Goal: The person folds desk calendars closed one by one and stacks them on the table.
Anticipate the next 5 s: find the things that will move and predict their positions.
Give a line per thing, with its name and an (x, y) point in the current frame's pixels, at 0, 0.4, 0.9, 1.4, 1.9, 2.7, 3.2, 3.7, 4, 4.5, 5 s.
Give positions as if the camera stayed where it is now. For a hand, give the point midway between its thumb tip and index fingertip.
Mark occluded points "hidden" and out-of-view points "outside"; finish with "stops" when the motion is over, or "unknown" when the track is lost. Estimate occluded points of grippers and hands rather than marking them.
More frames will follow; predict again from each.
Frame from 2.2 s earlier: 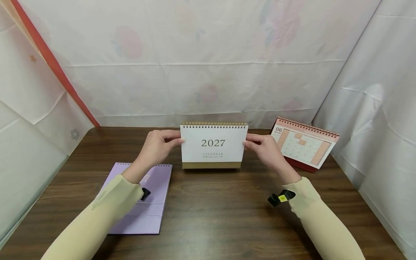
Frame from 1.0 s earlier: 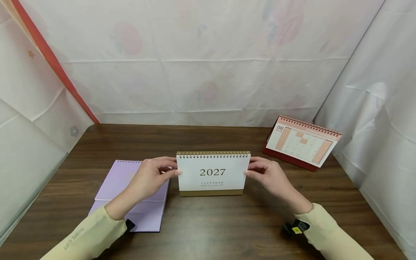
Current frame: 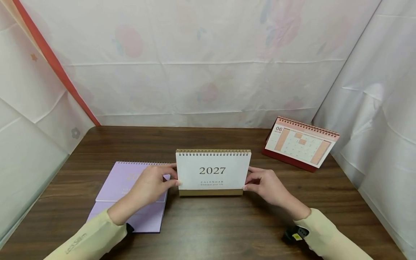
white and tan 2027 desk calendar: (213, 173) (212, 169) (210, 174) (210, 180) (210, 186) (210, 189) stops
left hand: (172, 184) (173, 176) (173, 171) (175, 176) (175, 183) (175, 187) (176, 194) (184, 203) (185, 207) stops
right hand: (238, 188) (238, 182) (237, 179) (235, 181) (234, 186) (234, 187) (231, 192) (224, 205) (222, 206) (223, 210) unknown

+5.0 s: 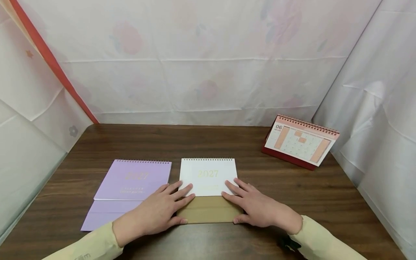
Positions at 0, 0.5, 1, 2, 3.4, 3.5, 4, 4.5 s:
white and tan 2027 desk calendar: (209, 190) (209, 189) (209, 190) (210, 188) (174, 192) (169, 192) (143, 194) (131, 193)
left hand: (186, 209) (182, 203) (180, 193) (175, 175) (143, 175) (138, 175) (114, 172) (101, 172)

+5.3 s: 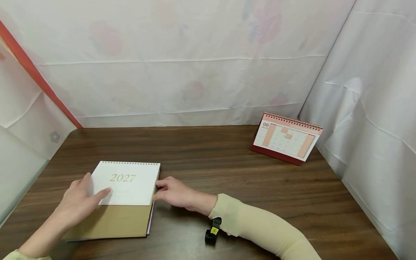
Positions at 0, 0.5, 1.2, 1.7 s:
left hand: (90, 179) (116, 179) (181, 169) (222, 145)
right hand: (145, 192) (153, 188) (212, 170) (269, 146)

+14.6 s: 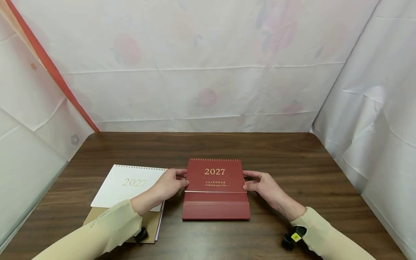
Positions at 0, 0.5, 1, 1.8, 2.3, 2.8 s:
left hand: (183, 177) (183, 180) (187, 191) (192, 216) (193, 213) (189, 198)
right hand: (237, 180) (239, 179) (233, 190) (226, 214) (226, 209) (231, 199)

